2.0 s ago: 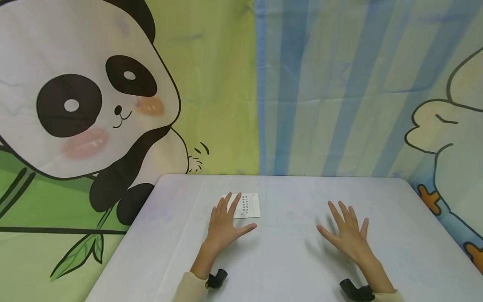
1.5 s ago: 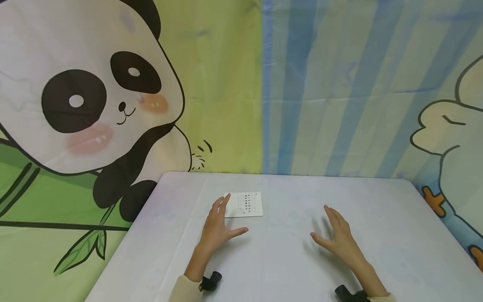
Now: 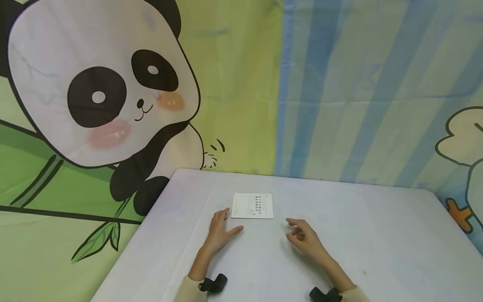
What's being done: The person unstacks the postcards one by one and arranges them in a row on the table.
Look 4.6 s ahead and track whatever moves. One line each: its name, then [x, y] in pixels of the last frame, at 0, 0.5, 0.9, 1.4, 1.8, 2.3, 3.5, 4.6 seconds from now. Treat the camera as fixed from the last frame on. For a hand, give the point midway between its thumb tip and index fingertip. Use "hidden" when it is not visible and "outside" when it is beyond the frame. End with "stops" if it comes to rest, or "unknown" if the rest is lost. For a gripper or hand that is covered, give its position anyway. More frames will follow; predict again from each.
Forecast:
white postcard with small black text and drawing: [252, 206] [252, 206] [252, 206] [251, 205] [251, 207] [251, 208] [238, 227] [228, 238]
left hand: [233, 219] [233, 220] [233, 221] [232, 219] [231, 217] [228, 216] [217, 233] [206, 244]
right hand: [285, 228] [274, 226] [271, 222] [270, 220] [269, 221] [270, 222] [260, 237] [248, 250]

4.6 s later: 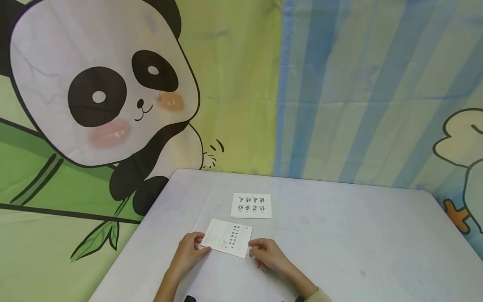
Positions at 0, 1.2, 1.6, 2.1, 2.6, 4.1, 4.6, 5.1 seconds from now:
left hand: [204, 244] [209, 231] [216, 227] [224, 220] [229, 218] stops
right hand: [247, 250] [256, 238] [262, 233] [268, 227] [271, 223] [270, 223] [271, 221] [274, 219]

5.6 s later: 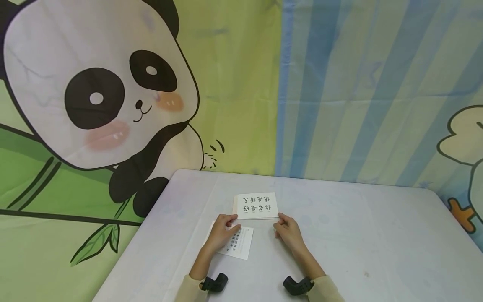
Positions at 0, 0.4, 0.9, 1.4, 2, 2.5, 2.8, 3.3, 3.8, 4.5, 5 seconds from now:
white postcard with large black calligraphy: [257, 206] [255, 208] [255, 209] [258, 213] [266, 217] [272, 225] [275, 231] [277, 240] [276, 247] stops
left hand: [237, 223] [234, 220] [232, 218] [233, 220] [241, 224] [247, 233] [248, 238] [251, 248] [250, 257] [250, 261] [249, 261]
right hand: [276, 220] [275, 221] [274, 221] [277, 226] [285, 233] [295, 241] [297, 245] [301, 255] [301, 259] stops

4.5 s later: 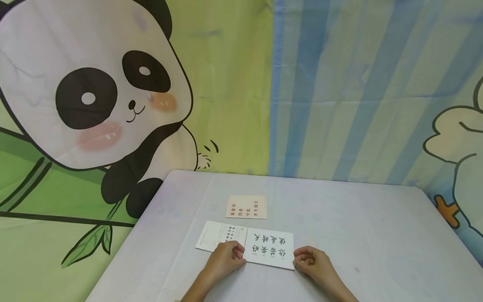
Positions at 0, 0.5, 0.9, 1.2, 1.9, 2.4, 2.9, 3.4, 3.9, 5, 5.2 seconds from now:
left hand: [243, 260] [243, 260] [243, 256] [245, 247] [235, 220] [228, 216] [227, 217] [227, 217] [228, 213] [231, 214] [233, 214]
right hand: [293, 260] [293, 259] [293, 257] [292, 254] [286, 240] [277, 224] [265, 215] [263, 217] [264, 215] [269, 215] [271, 215]

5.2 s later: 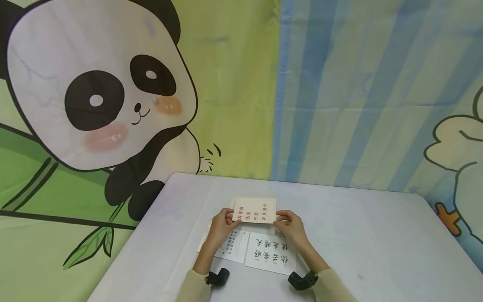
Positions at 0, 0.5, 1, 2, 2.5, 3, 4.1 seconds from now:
cream postcard with sparse red text: [254, 211] [262, 212] [269, 216] [284, 224] [295, 230] [305, 236] [322, 251]
left hand: [236, 218] [242, 219] [247, 224] [260, 231] [270, 237] [279, 243] [294, 258]
right hand: [274, 220] [282, 223] [290, 226] [307, 239] [318, 245] [330, 253] [349, 270]

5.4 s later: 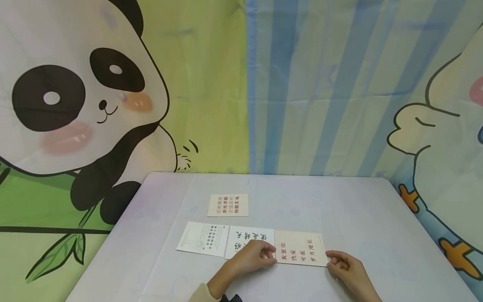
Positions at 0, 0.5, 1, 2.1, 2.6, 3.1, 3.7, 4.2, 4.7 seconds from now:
left hand: [275, 259] [276, 257] [273, 254] [247, 229] [230, 216] [218, 213] [210, 214] stops
right hand: [328, 261] [329, 261] [329, 259] [300, 240] [286, 225] [268, 218] [248, 214] stops

